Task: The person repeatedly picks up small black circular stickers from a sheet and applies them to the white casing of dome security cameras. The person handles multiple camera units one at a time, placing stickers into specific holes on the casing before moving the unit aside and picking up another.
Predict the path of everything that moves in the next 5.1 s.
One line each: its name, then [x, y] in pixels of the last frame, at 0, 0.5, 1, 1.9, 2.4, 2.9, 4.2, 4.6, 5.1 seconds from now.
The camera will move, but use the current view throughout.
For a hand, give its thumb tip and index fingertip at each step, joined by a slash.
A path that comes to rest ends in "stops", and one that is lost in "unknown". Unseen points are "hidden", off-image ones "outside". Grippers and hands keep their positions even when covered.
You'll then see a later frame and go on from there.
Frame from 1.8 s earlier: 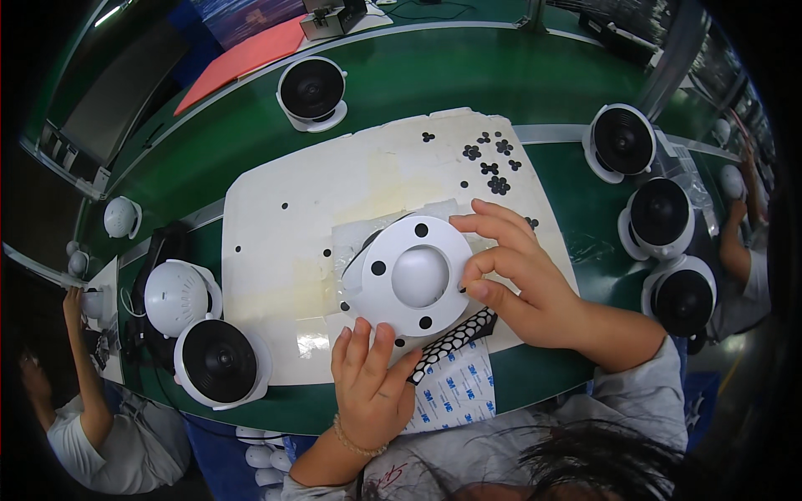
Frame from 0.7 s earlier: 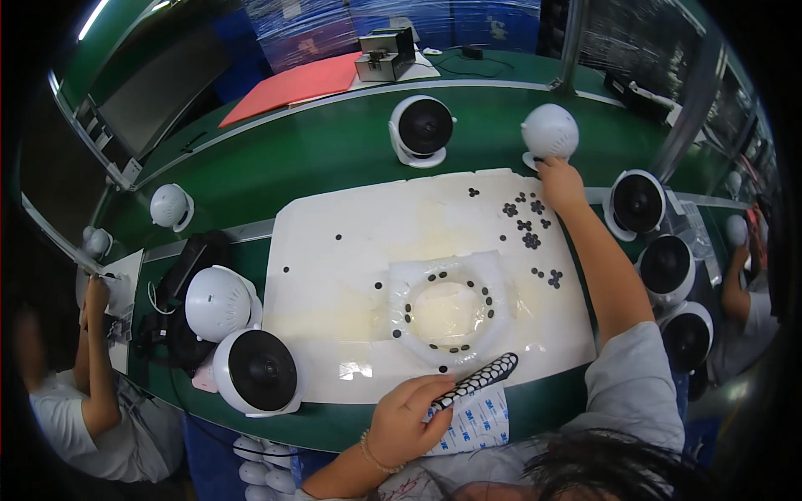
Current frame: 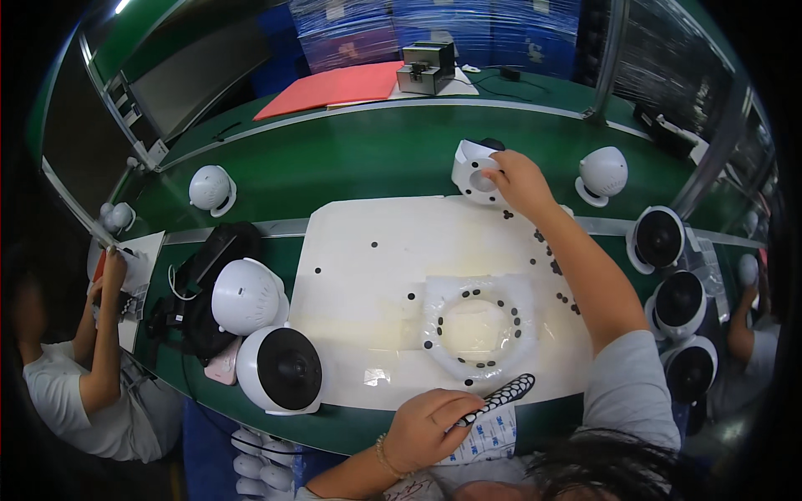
white dome camera: [480, 169] [490, 164] [496, 147] [556, 153] stops
white dome camera: [281, 369] [281, 369] [281, 369] [494, 336] [495, 319] [497, 316] [497, 316] [497, 316] [496, 327]
black sticker sheet: [497, 398] [496, 397] [498, 409] [498, 432] [492, 388] [493, 398] [493, 399] [491, 401] [506, 387]
left hand: [466, 421]/[477, 400] [468, 414]/[469, 400] [468, 433]/[482, 413] [461, 448]/[472, 432] [462, 400]/[449, 388] [467, 408]/[449, 400] [470, 409]/[463, 403] [475, 410]/[474, 401] [464, 408]/[472, 395]
right hand: [488, 173]/[493, 163] [490, 192]/[488, 180] [456, 207]/[460, 204] [518, 283]/[514, 288] [511, 314]/[505, 271] [525, 403]/[523, 382] [532, 407]/[524, 401] [516, 441]/[511, 428] [536, 295]/[546, 225]

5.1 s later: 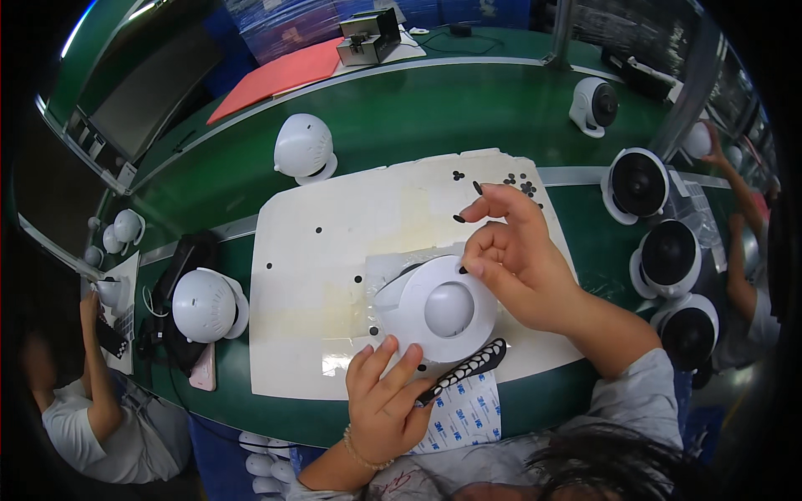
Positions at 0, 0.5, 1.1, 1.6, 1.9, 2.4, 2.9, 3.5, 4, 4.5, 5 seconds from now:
white dome camera: [436, 308] [430, 307] [419, 313] [428, 305] [425, 307] [435, 304] [435, 305] [436, 304] [429, 297] [419, 113] [565, 117]
white dome camera: [305, 148] [305, 148] [305, 148] [305, 148] [305, 148] [305, 148] [305, 148] [305, 148] [305, 148] [305, 148] [533, 111]
left hand: [422, 394]/[427, 381] [428, 400]/[430, 385] [435, 401]/[434, 388] [434, 393]/[433, 382] [436, 391]/[431, 381] [433, 387]/[431, 382] [438, 389]/[429, 383] [440, 385]/[429, 381] [434, 394]/[427, 386] stops
right hand: [478, 268]/[477, 186] [481, 283]/[464, 249] [443, 304]/[414, 264] [466, 349]/[461, 339] [463, 349]/[461, 344] [471, 371]/[468, 354] [496, 324]/[497, 315] [499, 328]/[496, 319] [481, 285]/[466, 274] [438, 165]/[437, 153] [529, 132]/[537, 124]

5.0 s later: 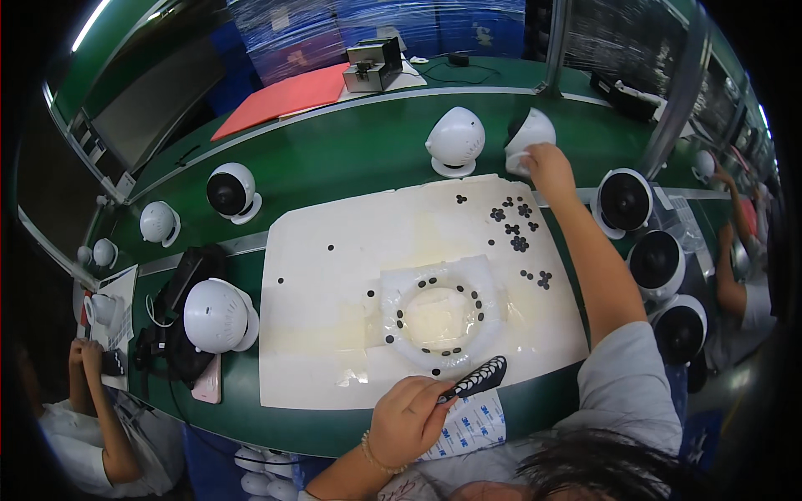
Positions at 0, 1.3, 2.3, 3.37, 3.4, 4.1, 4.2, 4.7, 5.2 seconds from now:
white dome camera: [530, 140] [445, 314] [445, 314] [444, 314] [444, 314] [436, 321] [438, 320] [442, 312] [441, 314]
black sticker sheet: [476, 380] [436, 398] [442, 402] [484, 380] [484, 381] [480, 381] stops
left hand: [447, 398]/[447, 383] [445, 404]/[431, 397] [450, 413]/[441, 403] [452, 397]/[437, 390] [452, 397]/[437, 390] [453, 391]/[439, 388] [455, 390]/[440, 387] [449, 389]/[434, 393] [450, 387]/[433, 392]
right hand: [521, 159]/[528, 151] [459, 406]/[440, 382] [464, 415]/[438, 402] [475, 283]/[463, 241] [475, 285]/[465, 244] [444, 312]/[420, 282] [446, 316]/[423, 294] [470, 357]/[471, 352] [470, 357]/[470, 352]

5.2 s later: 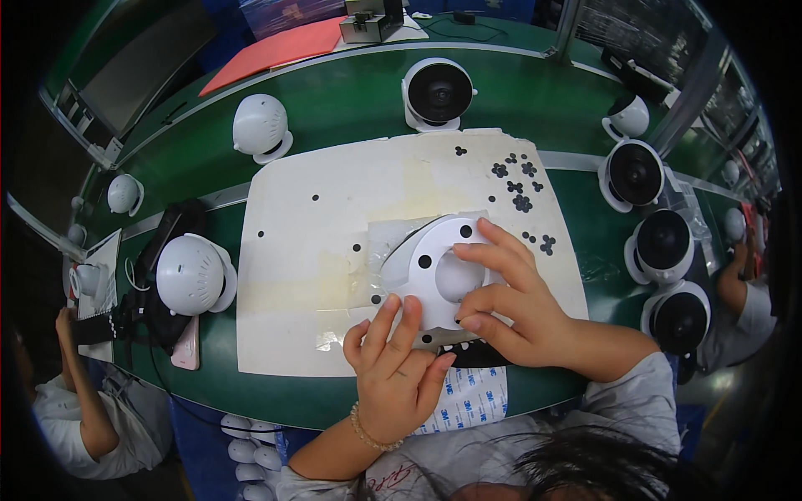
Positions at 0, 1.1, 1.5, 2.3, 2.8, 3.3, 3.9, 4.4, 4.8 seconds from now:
white dome camera: [439, 272] [444, 271] [448, 270] [460, 269] [484, 80] [508, 89] stops
white dome camera: [261, 127] [261, 127] [261, 127] [261, 127] [261, 127] [406, 76] [443, 267] stops
black sticker sheet: [474, 354] [468, 364] [486, 349] [489, 352] [477, 360] [469, 366] [464, 363] [453, 359] [453, 357]
left hand: [445, 356]/[426, 361] [439, 369]/[421, 366] [447, 358]/[430, 363] [448, 361]/[430, 363] [438, 370]/[444, 348] [458, 377]/[451, 356] [444, 373]/[436, 359] [427, 372]/[418, 361] [424, 368]/[414, 360]
right hand: [470, 324]/[470, 318] [498, 365]/[493, 356] [504, 295]/[499, 289] [498, 287]/[484, 273] [483, 133]/[478, 124] [399, 135]/[409, 115] [478, 220]/[468, 223] [488, 364]/[485, 322] [503, 356]/[499, 324]

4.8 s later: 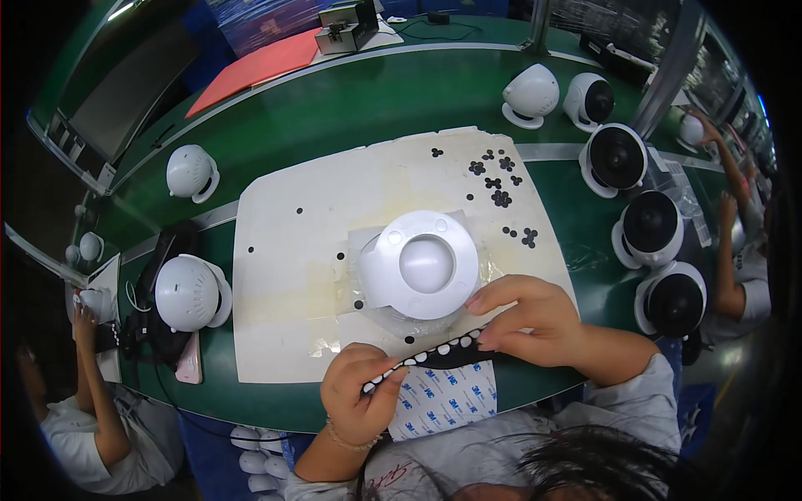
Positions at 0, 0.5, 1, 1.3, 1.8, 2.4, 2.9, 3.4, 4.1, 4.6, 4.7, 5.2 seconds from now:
black sticker sheet: [432, 356] [426, 361] [427, 361] [419, 367] [427, 361] [441, 356] [439, 357] [438, 355] [440, 354] [440, 356] [435, 358] [433, 362]
left hand: [407, 368]/[394, 360] [412, 370]/[398, 359] [418, 372]/[408, 361] [416, 372]/[409, 364] [420, 371]/[415, 359] [418, 372]/[421, 356] [419, 374]/[421, 359] [420, 371]/[420, 355] [421, 370]/[420, 356] [423, 366]/[420, 355] stops
right hand: [482, 352]/[473, 322] [465, 358]/[456, 328] [460, 361]/[449, 311] [467, 358]/[453, 340] [466, 395]/[455, 397] [461, 238]/[465, 158] [461, 242]/[471, 159] [463, 247]/[460, 198] [419, 259]/[414, 185] [450, 305]/[444, 290] [448, 316]/[444, 310] [443, 323]/[441, 313]

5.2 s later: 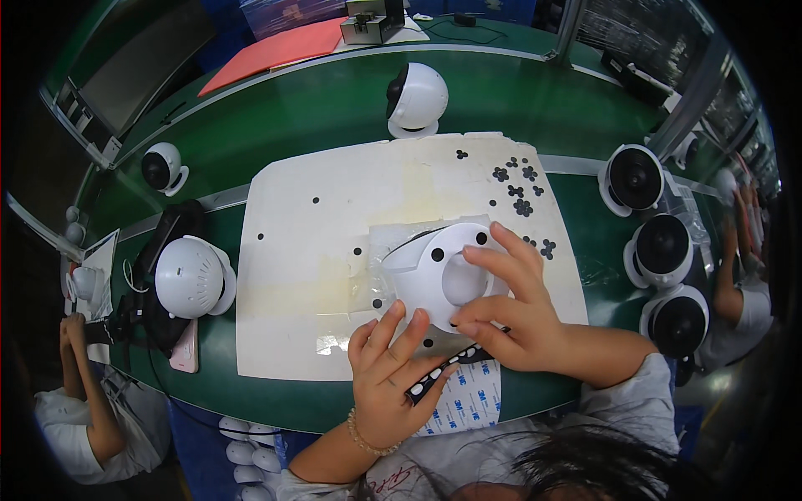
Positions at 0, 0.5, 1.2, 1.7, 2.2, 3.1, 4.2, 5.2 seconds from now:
white dome camera: [442, 276] [447, 277] [447, 276] [451, 275] [453, 275] [457, 93] [508, 92] [508, 92]
white dome camera: [416, 99] [416, 99] [416, 99] [416, 99] [416, 99] [416, 99] [442, 276] [444, 274]
black sticker sheet: [449, 368] [452, 368] [437, 372] [462, 361] [463, 360] [456, 369] [452, 359] [420, 377]
left hand: [441, 368]/[439, 356] [451, 376]/[433, 367] [448, 370]/[429, 364] [446, 369]/[429, 361] [445, 366]/[428, 363] [437, 379]/[426, 363] [424, 367]/[413, 359] [421, 375]/[429, 353]
right hand: [466, 330]/[464, 320] [470, 373]/[461, 352] [478, 364]/[479, 357] [502, 304]/[502, 295] [503, 313]/[507, 300] [454, 141]/[452, 134] [464, 277]/[456, 243] [452, 386]/[433, 376]

